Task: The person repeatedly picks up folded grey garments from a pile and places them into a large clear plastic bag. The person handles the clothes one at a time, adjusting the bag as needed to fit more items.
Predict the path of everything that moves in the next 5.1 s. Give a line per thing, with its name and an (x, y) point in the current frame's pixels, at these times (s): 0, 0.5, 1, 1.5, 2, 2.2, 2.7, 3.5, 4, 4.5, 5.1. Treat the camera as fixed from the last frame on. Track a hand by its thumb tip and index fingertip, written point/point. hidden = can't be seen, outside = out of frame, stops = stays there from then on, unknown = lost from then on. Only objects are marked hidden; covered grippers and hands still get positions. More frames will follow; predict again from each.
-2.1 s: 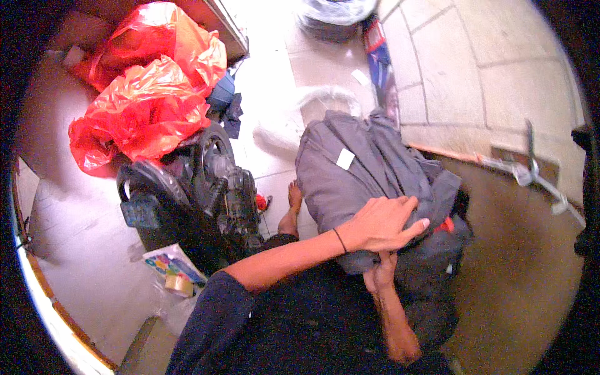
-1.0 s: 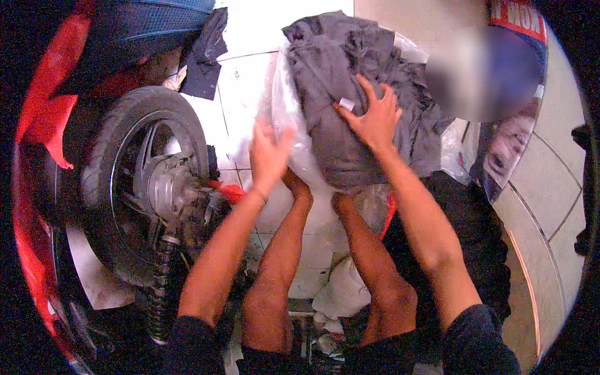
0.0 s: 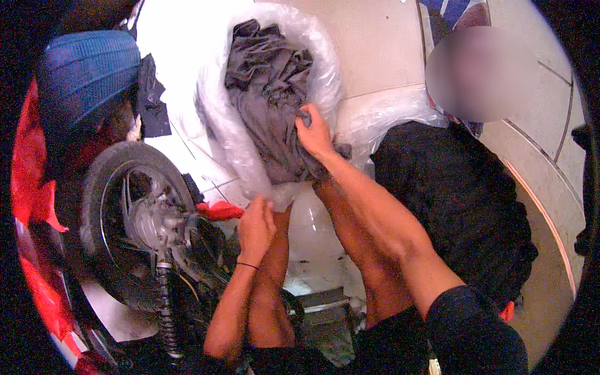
large clear plastic bag: (267, 103) (297, 115) (289, 113) (322, 135) (317, 97) stops
folded grey garment bundle: (272, 103) (260, 103) (258, 104) (273, 114) (314, 98) (314, 98) (314, 98) (314, 98) (314, 98) (314, 98) hidden
folded grey garment bundle with black label: hidden hidden hidden hidden (446, 310) (446, 310) (451, 304) (460, 333) (459, 339) (480, 319) (299, 97)
left hand: (269, 207)/(262, 198) (310, 146)/(319, 125) (294, 141)/(304, 119) (284, 170)/(293, 144) (269, 240)/(262, 219) (272, 256)/(261, 232) (431, 325)/(435, 309) (473, 339)/(461, 329) (467, 354)/(462, 339) (464, 348)/(458, 301) (340, 113)/(340, 58)
right hand: (295, 117)/(302, 108) (363, 115)/(367, 111) (336, 111)/(342, 102) (405, 218)/(432, 189) (428, 350)/(427, 342) (426, 352)/(425, 343) (439, 330)/(437, 320) (434, 355)/(433, 344) (439, 353)/(442, 347) (473, 332)/(475, 307) (351, 92)/(368, 89)

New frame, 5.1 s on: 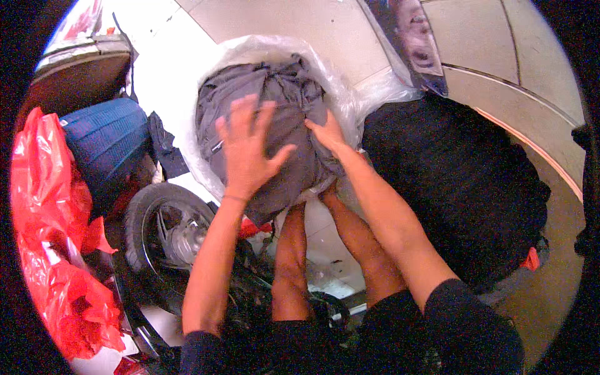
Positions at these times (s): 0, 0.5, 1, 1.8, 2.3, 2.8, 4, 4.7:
large clear plastic bag: (272, 127) (300, 106) (289, 114) (303, 134) stops
folded grey garment bundle with black label: (267, 136) (256, 133) (291, 136) (291, 136) (291, 136) (291, 136) (291, 136) hidden
folded grey garment bundle: hidden hidden hidden hidden (475, 292) (471, 284) (478, 351) (340, 145)
left hand: (286, 148)/(268, 108) (319, 149)/(324, 126) (231, 125)/(202, 121) (304, 193)/(290, 165) (218, 257)/(198, 240) (434, 337)/(440, 325) (473, 368)/(478, 356) (373, 243)/(385, 227)
right hand: (304, 120)/(324, 108) (355, 140)/(356, 146) (292, 115)/(303, 101) (406, 310)/(406, 301) (445, 328)/(438, 319) (459, 300)/(448, 294) (445, 361)/(444, 356) (324, 221)/(326, 207)

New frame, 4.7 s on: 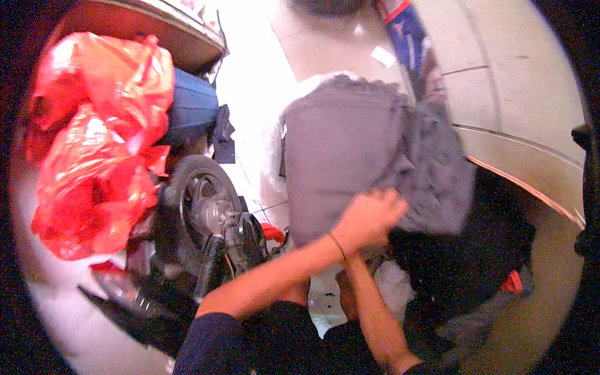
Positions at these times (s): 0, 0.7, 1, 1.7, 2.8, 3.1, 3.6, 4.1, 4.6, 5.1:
large clear plastic bag: (277, 141) (278, 117) (294, 124) (320, 151) (326, 161) stops
folded grey garment bundle: (370, 159) (330, 146) (332, 145) (331, 154) stops
folded grey garment bundle: hidden hidden hidden hidden (451, 325) (456, 341) (443, 351) (486, 369) (401, 333) (377, 307)
left hand: (382, 224)/(393, 209) (278, 137)/(275, 130) (280, 167)/(267, 156) (265, 201)/(251, 195) (430, 360)/(426, 354) (458, 352)/(456, 345) outside/(463, 368) outside outside/(400, 342) outside/(408, 357)
right hand: (343, 224)/(347, 217) (296, 145)/(301, 126) (275, 136)/(279, 121) (295, 213)/(291, 190) (443, 365)/(445, 358) outside/(425, 372) outside outside outside (417, 327)/(403, 321)

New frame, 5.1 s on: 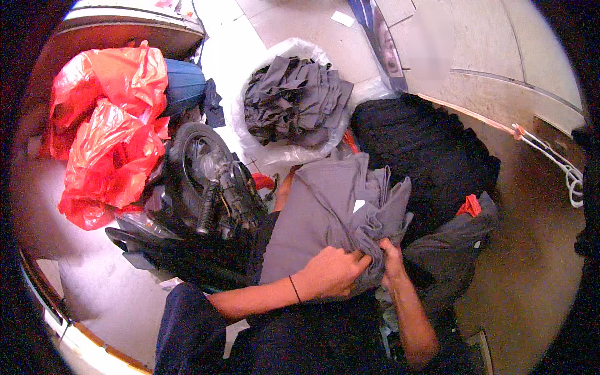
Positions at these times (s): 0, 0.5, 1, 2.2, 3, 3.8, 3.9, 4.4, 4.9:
large clear plastic bag: (289, 111) (289, 111) (289, 111) (271, 105) (288, 113) (282, 123) stops
folded grey garment bundle: (295, 101) (296, 101) (254, 95) hidden hidden hidden hidden hidden hidden
folded grey garment bundle: (337, 220) (398, 214) (351, 131) (287, 115) (289, 118) (274, 118) stops
folded grey garment bundle: hidden hidden hidden hidden hidden (449, 289) (449, 289) (436, 272) (453, 305)
left hand: (354, 284)/(361, 262) (299, 119)/(320, 111) (246, 115)/(238, 101) (235, 121)/(229, 119) (304, 114)/(303, 100) (263, 160)/(259, 143) (248, 193)/(240, 177) (293, 214)/(293, 201) (406, 293)/(405, 284)
right hand: (377, 241)/(366, 238) (408, 263)/(411, 260) (331, 171)/(352, 154) (254, 124)/(259, 103) (328, 92)/(332, 95) (396, 301)/(393, 296) (413, 311)/(408, 303) (432, 297)/(425, 289) (444, 325)/(446, 317)

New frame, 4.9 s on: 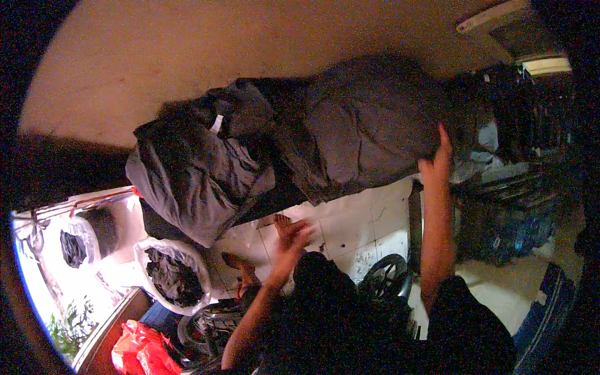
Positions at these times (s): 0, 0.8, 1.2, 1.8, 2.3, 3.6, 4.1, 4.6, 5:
large clear plastic bag: (172, 275) (172, 275) (172, 275) (172, 275) (172, 275) (168, 245) (168, 253) (171, 252) (174, 264)
folded grey garment bundle: (370, 127) (296, 203) (280, 250) (136, 307) (156, 282) (166, 267) (179, 266) (189, 268) (177, 264)
left hand: (297, 234)/(299, 224) (299, 247)/(288, 228) (279, 309)/(281, 292) (249, 358)/(241, 337) (194, 303)/(197, 304) (180, 270)/(169, 253) (191, 254)/(191, 248) (176, 236)/(179, 239) (160, 244)/(148, 244)
right hand: (440, 129)/(429, 122) (394, 237)/(395, 222) (409, 198)/(420, 177) outside/(158, 366) (173, 296)/(163, 300) (167, 244)/(175, 242) (167, 242)/(173, 233) (156, 248)/(157, 243) (188, 264)/(187, 256)

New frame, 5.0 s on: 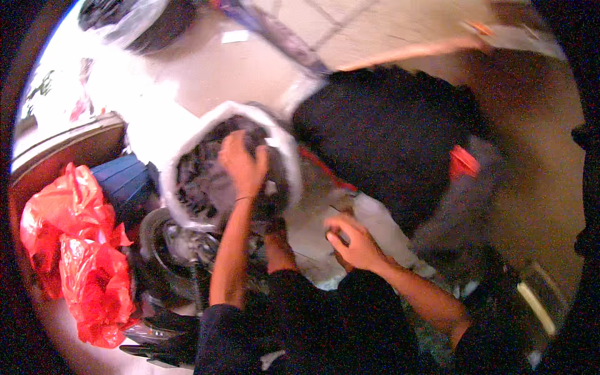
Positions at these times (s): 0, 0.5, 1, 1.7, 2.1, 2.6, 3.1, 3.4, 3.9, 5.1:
large clear plastic bag: (232, 169) (232, 169) (232, 169) (232, 169) (232, 169) (232, 169) (232, 169) (249, 115) (205, 146) (224, 160)
folded grey garment bundle: hidden (457, 223) (455, 219) (456, 240) (489, 268) (385, 200) (209, 182) (230, 182) (250, 172) (234, 156)
left hand: (264, 149)/(242, 130) (264, 261)/(244, 255) (404, 255)/(401, 242) (472, 269)/(465, 267) (482, 318)/(482, 302) (436, 338)/(449, 325) (232, 225)/(230, 216) (179, 162)/(180, 165) (173, 172)/(171, 178) (191, 210)/(192, 213)
right hand: (329, 238)/(328, 224) (453, 269)/(441, 264) (463, 241)/(453, 244) (430, 278)/(428, 267) (464, 311)/(472, 298) (371, 269)/(373, 249) (205, 168)/(209, 137) (198, 162)/(206, 135) (187, 148)/(194, 129) (188, 192)/(189, 163)

